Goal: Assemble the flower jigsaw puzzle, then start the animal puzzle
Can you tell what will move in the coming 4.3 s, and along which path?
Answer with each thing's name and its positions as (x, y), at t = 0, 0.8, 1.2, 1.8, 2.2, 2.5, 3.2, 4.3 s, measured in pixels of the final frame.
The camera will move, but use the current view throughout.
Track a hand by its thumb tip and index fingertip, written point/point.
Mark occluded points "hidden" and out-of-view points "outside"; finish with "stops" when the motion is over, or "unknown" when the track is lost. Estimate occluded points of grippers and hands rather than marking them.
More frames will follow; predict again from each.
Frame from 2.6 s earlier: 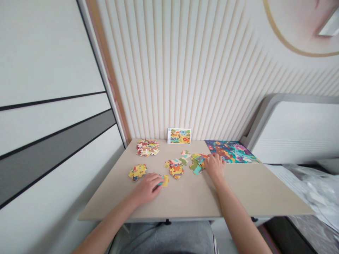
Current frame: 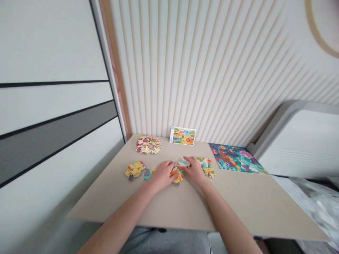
green and yellow puzzle piece: hidden hidden (181, 172) (185, 161) (181, 167) (180, 170) hidden hidden
yellow patterned puzzle piece: hidden (168, 166) (168, 166) (166, 163) (164, 156) (167, 158) (176, 165) (166, 161)
left hand: (177, 174)/(177, 165) (167, 168)/(167, 165) (165, 169)/(167, 163) (167, 167)/(166, 161) (164, 158)/(163, 151) (168, 161)/(168, 157) (178, 171)/(179, 163) (164, 160)/(168, 155)
right hand: (184, 166)/(183, 158) (177, 190)/(175, 168) (183, 175)/(179, 166) (189, 160)/(190, 159) (183, 164)/(184, 165) (184, 164)/(183, 166) (180, 166)/(185, 172) (179, 170)/(180, 167)

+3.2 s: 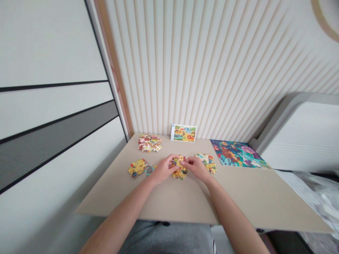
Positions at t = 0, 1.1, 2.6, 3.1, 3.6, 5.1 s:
yellow patterned puzzle piece: (177, 162) (167, 158) (170, 166) hidden hidden hidden
bunch of green and orange animal puzzle pieces: (207, 163) (207, 163) (205, 164) (200, 164) (200, 164) (185, 165)
left hand: (179, 167)/(180, 159) (165, 157)/(169, 152) (171, 166)/(172, 166) (172, 167)/(173, 170) (151, 174)/(153, 163) (179, 175)/(183, 158)
right hand: (181, 163)/(187, 168) (181, 167)/(182, 164) (184, 171)/(183, 163) (184, 174)/(183, 161) (194, 162)/(198, 154) (190, 166)/(188, 156)

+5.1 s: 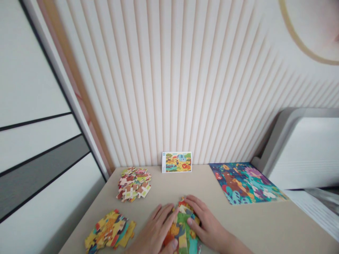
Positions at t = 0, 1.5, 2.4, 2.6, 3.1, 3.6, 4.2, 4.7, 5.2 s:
orange lion mane puzzle piece: hidden (191, 207) (194, 202) (193, 202) (192, 206) (192, 206) (194, 205) (199, 199) (198, 202)
bunch of green and orange animal puzzle pieces: (183, 229) (187, 236) (187, 245) stops
left hand: (175, 243)/(180, 211) (174, 240)/(180, 220) (174, 240)/(181, 223) (175, 242)/(180, 225) (175, 242)/(181, 225) (175, 243)/(182, 225) (174, 244)/(182, 225) (172, 235)/(172, 231) (169, 223)/(172, 229)
right hand: (191, 222)/(185, 202) (194, 207)/(193, 205) (200, 197)/(200, 197) (199, 198)/(199, 198) (198, 200)/(198, 200) (198, 200)/(197, 199) (198, 199)/(198, 199) (203, 194)/(203, 193) (202, 196)/(200, 194)

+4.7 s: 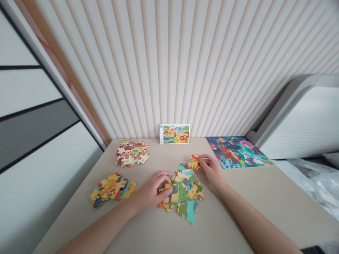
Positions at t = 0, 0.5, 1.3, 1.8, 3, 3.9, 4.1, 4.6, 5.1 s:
teal crocodile puzzle piece: (181, 168) (181, 168) (181, 168) (181, 168) (181, 168) (170, 172) (162, 172) (162, 181) (176, 229)
orange lion mane puzzle piece: (195, 163) (194, 166) (191, 180) (205, 174) stops
bunch of green and orange animal puzzle pieces: (183, 193) (183, 193) (181, 203) (182, 207) (184, 208) (185, 200) (189, 191) (194, 182) (197, 185)
left hand: (170, 189)/(170, 187) (167, 181)/(170, 185) (170, 196)/(175, 197) (172, 197)/(179, 189) (169, 190)/(175, 183) (165, 181)/(172, 176) (158, 179)/(164, 175) (162, 187)/(165, 180) (174, 225)/(183, 215)
right hand: (199, 159)/(199, 159) (198, 160)/(196, 160) (191, 171)/(188, 172) (188, 177)/(187, 173) (188, 178)/(181, 171) (173, 233)/(160, 217) (180, 210)/(168, 199) (189, 192)/(179, 178) (192, 189)/(186, 166)

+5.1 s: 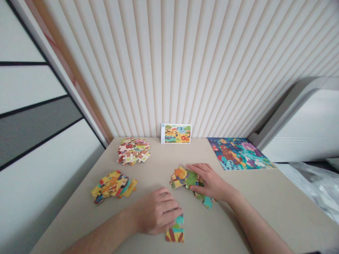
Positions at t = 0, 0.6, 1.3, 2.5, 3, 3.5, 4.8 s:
green treetop puzzle piece: (191, 179) (198, 159) stops
green and brown puzzle piece: hidden hidden hidden (214, 195) (221, 187) (229, 192) (220, 181)
left hand: (174, 224)/(183, 214) (170, 200)/(180, 185) (170, 196)/(179, 184) (172, 236)/(180, 222) (173, 232)/(180, 223) (174, 230)/(180, 222) (173, 195)/(182, 183)
right hand: (192, 189)/(186, 166) (200, 164)/(201, 152) (206, 157)/(207, 158) (217, 204)/(214, 191) (227, 193)/(226, 185) (241, 196)/(237, 190) (230, 181)/(225, 174)

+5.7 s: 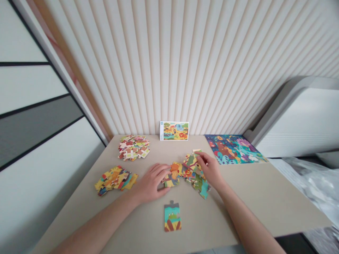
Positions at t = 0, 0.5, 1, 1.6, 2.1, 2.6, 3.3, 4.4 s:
orange and yellow puzzle piece: (175, 169) (175, 169) (177, 167) (182, 164) (220, 196) (226, 207) (226, 210) (226, 210)
right hand: (198, 157)/(194, 154) (182, 169)/(180, 164) (182, 170)/(183, 164) (188, 162)/(189, 162) (226, 197)/(218, 186) (233, 217)/(223, 209) (204, 157)/(197, 156) (202, 167)/(202, 159)

